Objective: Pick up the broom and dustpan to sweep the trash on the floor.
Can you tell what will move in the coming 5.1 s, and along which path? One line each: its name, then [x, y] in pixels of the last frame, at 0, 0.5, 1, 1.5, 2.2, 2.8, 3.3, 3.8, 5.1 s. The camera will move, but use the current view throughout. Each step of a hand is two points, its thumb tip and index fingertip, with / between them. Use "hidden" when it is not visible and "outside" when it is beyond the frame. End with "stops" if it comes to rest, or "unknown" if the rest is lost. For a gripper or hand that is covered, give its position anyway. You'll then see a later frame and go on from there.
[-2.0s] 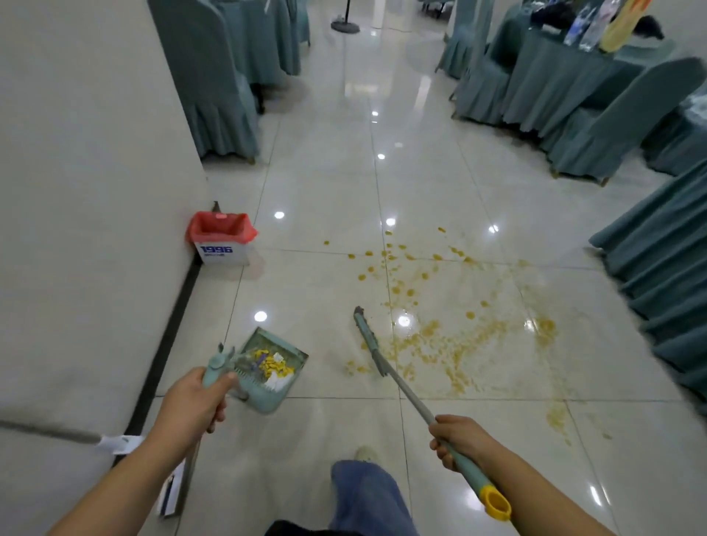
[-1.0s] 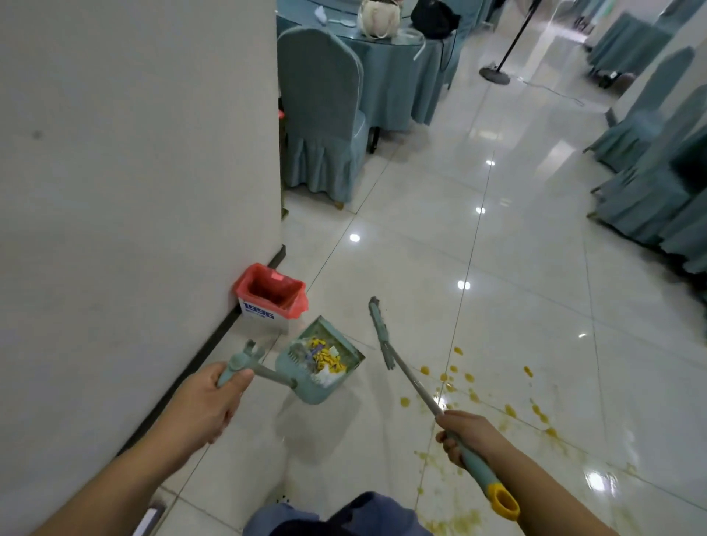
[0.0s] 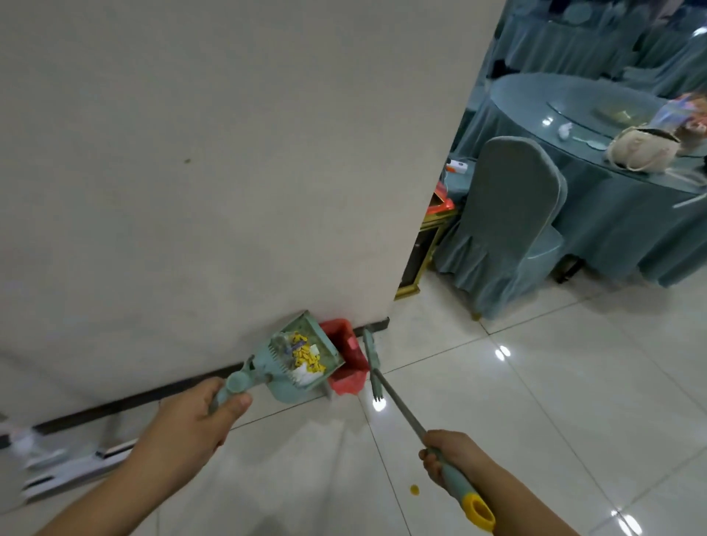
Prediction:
green long-handled dustpan: [289, 360] [302, 372] [292, 372] [317, 375] [337, 366] [329, 366] [322, 369] [322, 373] [306, 386]
green broom with yellow tip: [409, 418] [409, 441] [401, 414] [391, 402] [407, 410] [408, 408] [402, 409] [403, 410] [428, 455]
left hand: [246, 392]/[230, 417] [280, 410]/[259, 420] [303, 426]/[284, 402] [330, 455]/[317, 441] [314, 485]/[302, 461] [285, 479]/[275, 452] [269, 491]/[262, 461] [263, 477]/[254, 447] [285, 449]/[273, 418]
right hand: [424, 445]/[423, 449] [432, 465]/[433, 470] [419, 418]/[415, 422] [419, 396]/[411, 399] [438, 402]/[432, 403] [440, 395]/[446, 397] [432, 398]/[436, 398] [438, 404]/[445, 398] [452, 469]/[454, 477]

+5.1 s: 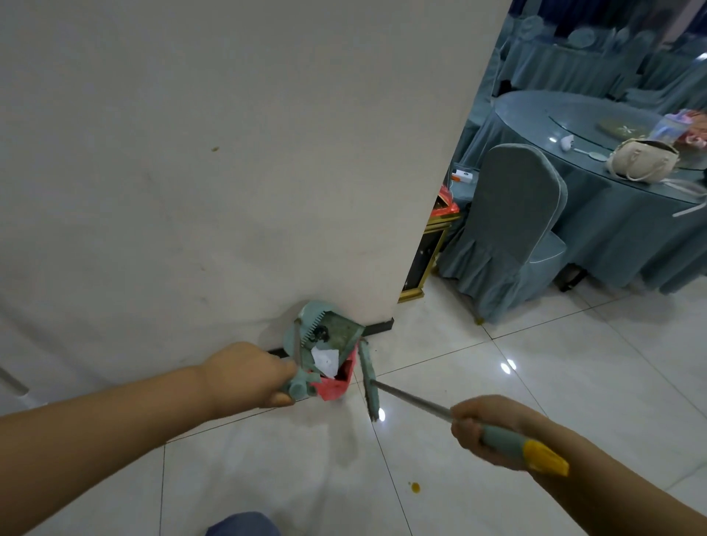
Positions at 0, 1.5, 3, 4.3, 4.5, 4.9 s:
green long-handled dustpan: [318, 341] [267, 351] [369, 434] [417, 312] stops
green broom with yellow tip: [429, 407] [403, 382] [482, 433] [449, 351] [442, 352] [447, 361]
left hand: [298, 393]/[287, 370] [265, 352]/[238, 358] [360, 387]/[349, 403] [421, 319]/[430, 312] [420, 341]/[440, 314] [431, 333]/[439, 329]
right hand: [450, 418]/[451, 425] [458, 446]/[440, 405] [515, 442]/[500, 422] [465, 266]/[466, 262] [456, 265]/[458, 262] [461, 269]/[464, 267]

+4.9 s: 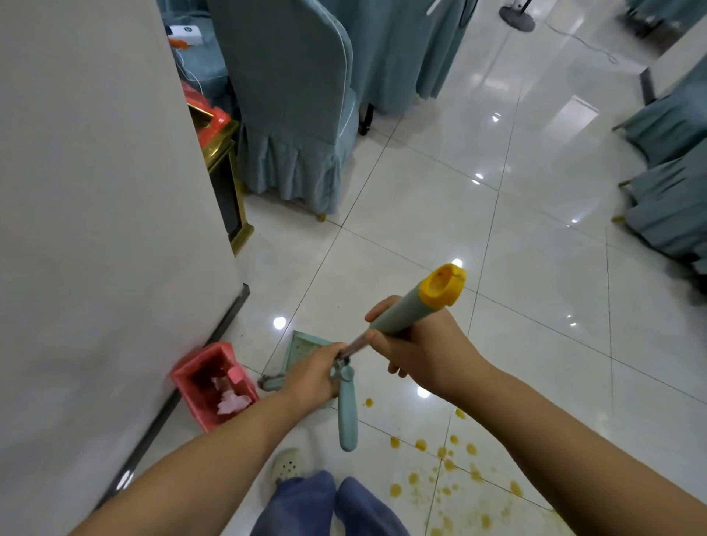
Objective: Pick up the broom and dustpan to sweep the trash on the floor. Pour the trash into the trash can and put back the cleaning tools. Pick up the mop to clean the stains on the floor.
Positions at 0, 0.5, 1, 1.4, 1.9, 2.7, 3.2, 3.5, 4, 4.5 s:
green long-handled dustpan: [313, 360] [315, 338] [342, 363] [314, 345] stops
green broom with yellow tip: [359, 344] [355, 289] [345, 281] [345, 292] stops
left hand: [348, 375]/[352, 359] [347, 324]/[351, 315] [356, 326]/[349, 314] [283, 466]/[279, 453] outside unknown
right hand: [366, 330]/[366, 322] [410, 306]/[404, 283] [454, 366]/[444, 357] [416, 454]/[408, 442] outside unknown

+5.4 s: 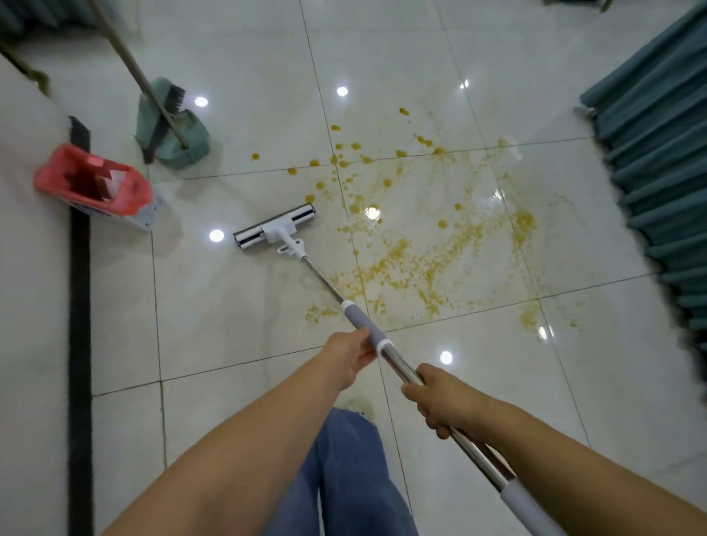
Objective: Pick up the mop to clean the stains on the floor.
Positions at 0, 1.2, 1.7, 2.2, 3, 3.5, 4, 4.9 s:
white sponge mop with metal pole: [376, 337] [289, 113] [387, 211] [431, 247] [300, 121] [378, 267] [525, 455] [442, 330]
left hand: [370, 332]/[373, 339] [305, 150]/[305, 159] [378, 223]/[379, 239] [413, 262]/[420, 272] [312, 155]/[307, 164] [368, 268]/[361, 280] [483, 416]/[473, 426] [418, 323]/[412, 328]
right hand: [400, 384]/[404, 388] [303, 171]/[304, 179] [399, 267]/[402, 280] [451, 318]/[455, 333] [305, 178]/[307, 192] [378, 321]/[382, 330] [539, 519]/outside [457, 412]/[464, 413]

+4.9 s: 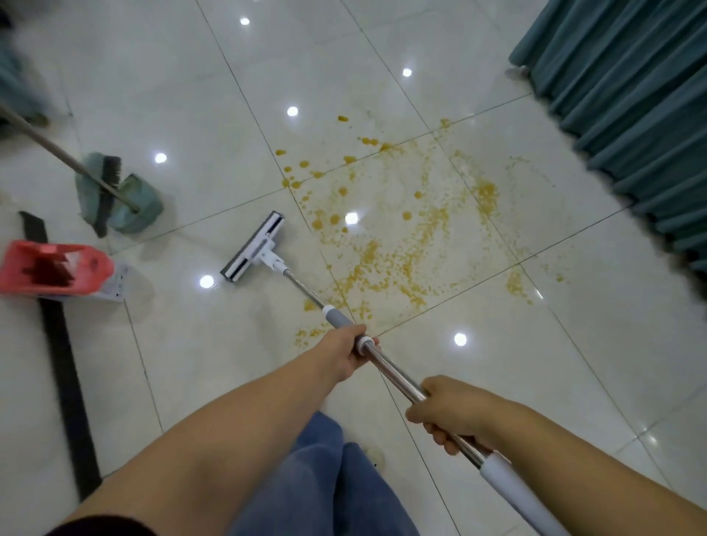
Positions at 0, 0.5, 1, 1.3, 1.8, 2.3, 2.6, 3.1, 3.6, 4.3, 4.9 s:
white sponge mop with metal pole: [360, 340] [363, 333] [273, 221] [293, 241] [435, 333] [591, 401] [516, 373] [379, 352] [523, 397] outside [534, 321]
left hand: [369, 329]/[366, 336] [366, 321]/[366, 326] [275, 212]/[276, 218] [294, 233]/[291, 241] [429, 323]/[423, 335] [581, 388]/[576, 390] [506, 359]/[504, 362] [368, 334]/[367, 340] [509, 381]/[494, 380] outside [512, 303]/[505, 310]
right hand: [407, 415]/[415, 414] [394, 382]/[402, 395] [278, 241]/[284, 252] [306, 262]/[313, 275] [486, 373]/[491, 383] outside [604, 421]/[612, 427] [417, 387]/[432, 398] [600, 435]/[607, 437] outside [605, 358]/[608, 368]

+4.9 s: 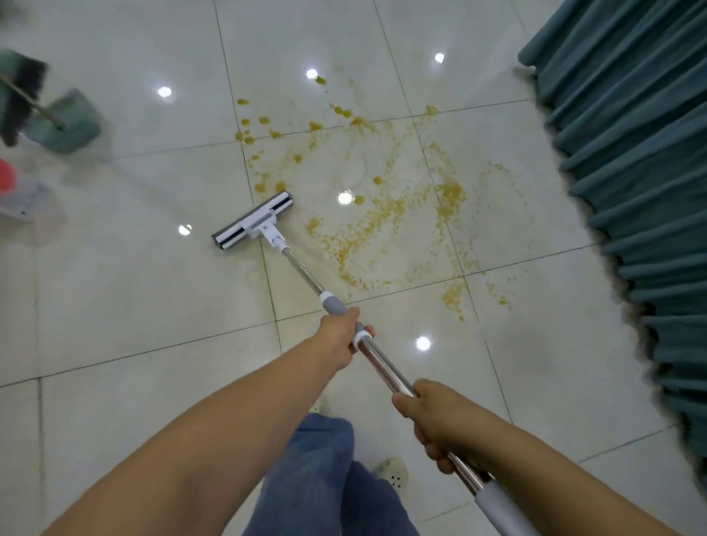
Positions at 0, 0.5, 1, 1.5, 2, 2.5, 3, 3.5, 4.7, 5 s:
white sponge mop with metal pole: [359, 335] [334, 308] [497, 474] outside [385, 438] [298, 400] [517, 440] [664, 448] [454, 212] [541, 299]
left hand: [359, 309]/[354, 316] [332, 285]/[332, 299] [491, 448]/[484, 460] [567, 528]/[567, 531] [376, 406]/[377, 413] [292, 376]/[294, 382] [496, 416]/[500, 420] [638, 423]/[621, 420] [441, 202]/[437, 208] [522, 285]/[505, 293]
right hand: [394, 396]/[401, 408] [357, 359]/[362, 370] outside outside [459, 504]/[466, 502] [345, 449]/[354, 453] [617, 502]/[622, 508] outside [492, 232]/[488, 249] [612, 342]/[617, 355]

